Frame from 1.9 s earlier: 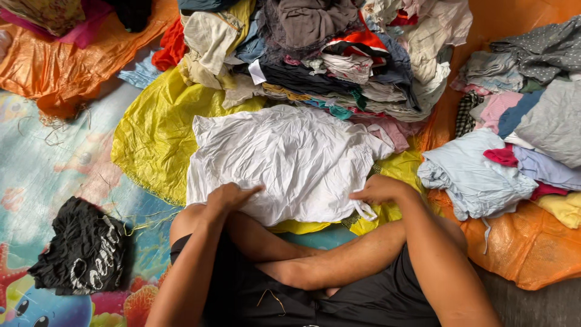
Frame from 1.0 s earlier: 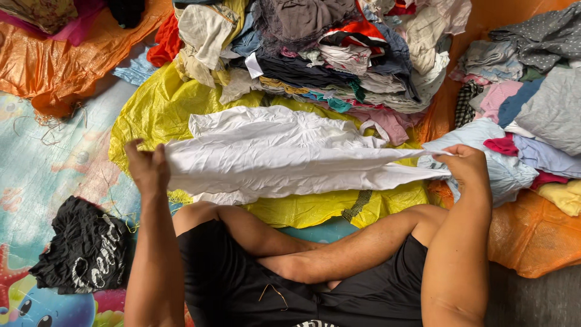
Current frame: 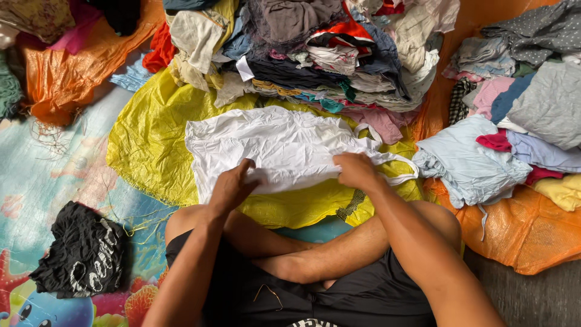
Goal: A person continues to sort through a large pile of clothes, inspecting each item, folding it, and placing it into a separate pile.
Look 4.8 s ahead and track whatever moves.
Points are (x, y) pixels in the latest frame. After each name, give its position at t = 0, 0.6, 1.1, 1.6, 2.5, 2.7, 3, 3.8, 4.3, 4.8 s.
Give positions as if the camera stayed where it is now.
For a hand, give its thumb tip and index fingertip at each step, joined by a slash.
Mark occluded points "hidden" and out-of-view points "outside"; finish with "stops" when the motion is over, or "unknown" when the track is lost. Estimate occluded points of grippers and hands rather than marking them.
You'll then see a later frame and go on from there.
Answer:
white strappy tank top: (281, 150) (286, 160) (292, 156) (297, 160) (295, 170) (302, 172) (317, 163) (351, 171) (268, 191) (133, 294)
left hand: (255, 182)/(253, 168) (190, 188)/(200, 189) (259, 151)/(259, 128) (247, 136)/(245, 132) (235, 179)/(215, 187) (235, 181)/(222, 182) (313, 200)/(314, 160) (278, 170)/(277, 172) (267, 178)/(266, 182) (126, 314)/(122, 300)
right hand: (343, 175)/(333, 169) (377, 183)/(374, 181) (340, 151)/(341, 123) (355, 138)/(360, 130) (267, 211)/(274, 170) (265, 206)/(277, 165) (268, 171)/(294, 154) (329, 170)/(344, 181) (270, 191)/(282, 177) (285, 171)/(289, 163)

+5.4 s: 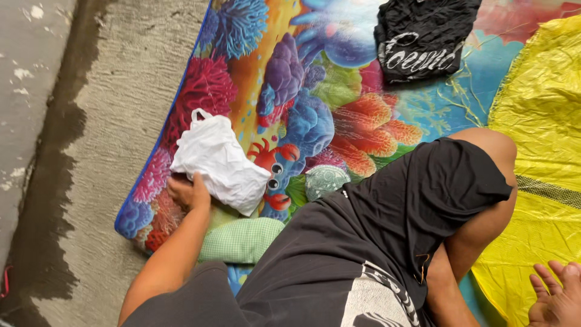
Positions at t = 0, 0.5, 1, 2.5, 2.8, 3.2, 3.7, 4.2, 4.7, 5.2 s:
left hand: (203, 172)/(173, 175) (249, 151)/(221, 141) (380, 132)/(370, 90) (508, 269)/outside (537, 281)/(569, 270) (537, 284)/(573, 271) (539, 286)/(576, 272) (522, 289)/outside (523, 267)/(556, 266) (481, 266)/(533, 262)
right hand: (576, 264)/(572, 260) outside (526, 271)/(534, 270) unknown

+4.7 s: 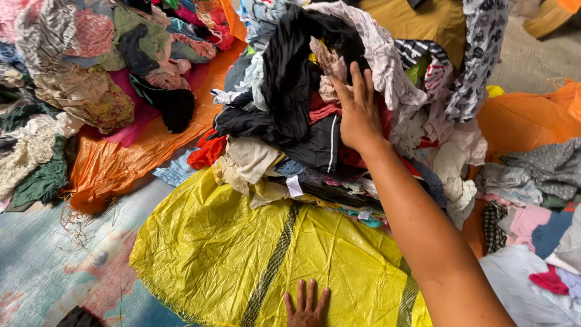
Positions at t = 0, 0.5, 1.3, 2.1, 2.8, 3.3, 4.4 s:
bunch of black, red and white clothes: (318, 95) (322, 113) (307, 242) (306, 247) (303, 254) (308, 253) (367, 134)
periwinkle blue shirt: hidden (268, 21) (273, 67) (258, 98) (258, 98) (258, 98) (253, 195)
left hand: (328, 323)/(328, 287) outside/(329, 288) (269, 273)/(285, 257) (293, 262)/(283, 279) (307, 274)/(296, 273) (300, 260)/(296, 262) (290, 275)/(297, 273)
right hand: (354, 114)/(332, 77) (351, 136)/(349, 124) (358, 241)/(359, 230) (318, 275)/(319, 263) (324, 260)/(329, 246) (298, 251)/(295, 239) (369, 107)/(385, 114)

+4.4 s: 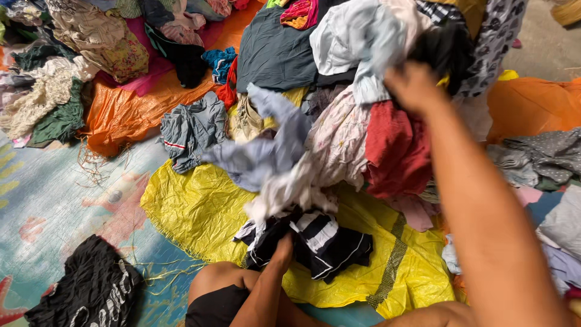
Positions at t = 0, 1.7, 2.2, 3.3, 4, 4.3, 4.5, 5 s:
bunch of black, red and white clothes: (377, 100) (398, 68) (370, 85) (391, 110) stops
periwinkle blue shirt: (263, 150) (253, 186) (253, 186) (249, 182) (305, 45) (399, 21) (416, 31) (358, 66)
left hand: (291, 227)/(296, 227) (324, 300)/(326, 252) (322, 300)/(327, 251) (263, 215)/(254, 190) outside (447, 43)/outside (404, 92)/(408, 35) (300, 160)/(281, 144)
right hand: (382, 70)/(397, 81) outside/(476, 5) (374, 70)/(397, 40) (323, 265)/(323, 244) (330, 260)/(326, 237) (329, 260)/(325, 235) (328, 260)/(324, 235) (322, 262)/(319, 241)

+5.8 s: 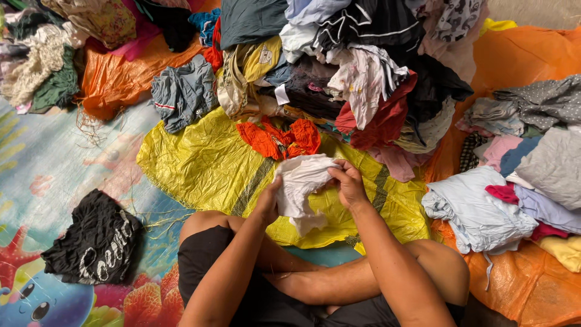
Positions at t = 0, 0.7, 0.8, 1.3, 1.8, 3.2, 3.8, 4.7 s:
small white garment: (302, 186) (295, 185) (297, 187) (313, 175) (324, 146) (326, 186) (330, 185) (320, 186)
left hand: (283, 175)/(291, 181) (279, 179)/(288, 171) (297, 193)/(292, 170) (275, 158)/(279, 141) (246, 145)/(245, 137) (287, 216)/(285, 215) (319, 202)/(315, 196) (266, 149)/(267, 140)
right hand: (328, 168)/(333, 163) (302, 203)/(299, 179) (308, 193)/(299, 181) (353, 159)/(350, 153) (420, 122)/(418, 126) (382, 191)/(390, 205) (343, 192)/(328, 172) (376, 186)/(386, 178)

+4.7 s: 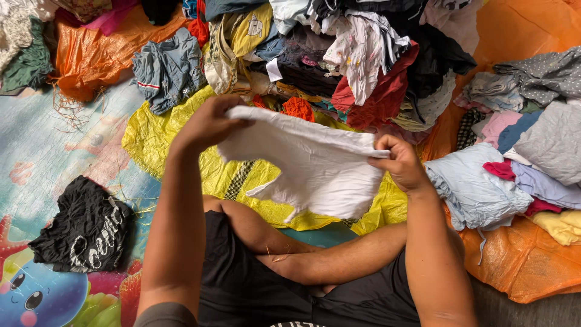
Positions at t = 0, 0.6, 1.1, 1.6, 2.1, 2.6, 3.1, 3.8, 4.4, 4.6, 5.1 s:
small white garment: (309, 163) (302, 174) (311, 183) (300, 177) (289, 174) (295, 173) (289, 170) (302, 162) (294, 170) (283, 170) (286, 178)
left hand: (251, 126)/(252, 116) (273, 164)/(280, 161) (279, 192)/(279, 183) (261, 169)/(257, 167) (263, 176)/(261, 173) (271, 195)/(268, 188) (263, 165)/(268, 164) (248, 147)/(255, 155) (250, 153)/(255, 161) (236, 156)/(239, 161) (249, 162)/(248, 173)
right hand: (365, 162)/(376, 154) (338, 163)/(342, 148) (352, 178)/(354, 168) (337, 184)/(338, 168) (302, 196)/(294, 178) (291, 213)/(281, 195) (301, 187)/(305, 166) (351, 145)/(353, 142) (334, 171)/(336, 165) (323, 168)/(327, 166) (323, 173)/(328, 170)

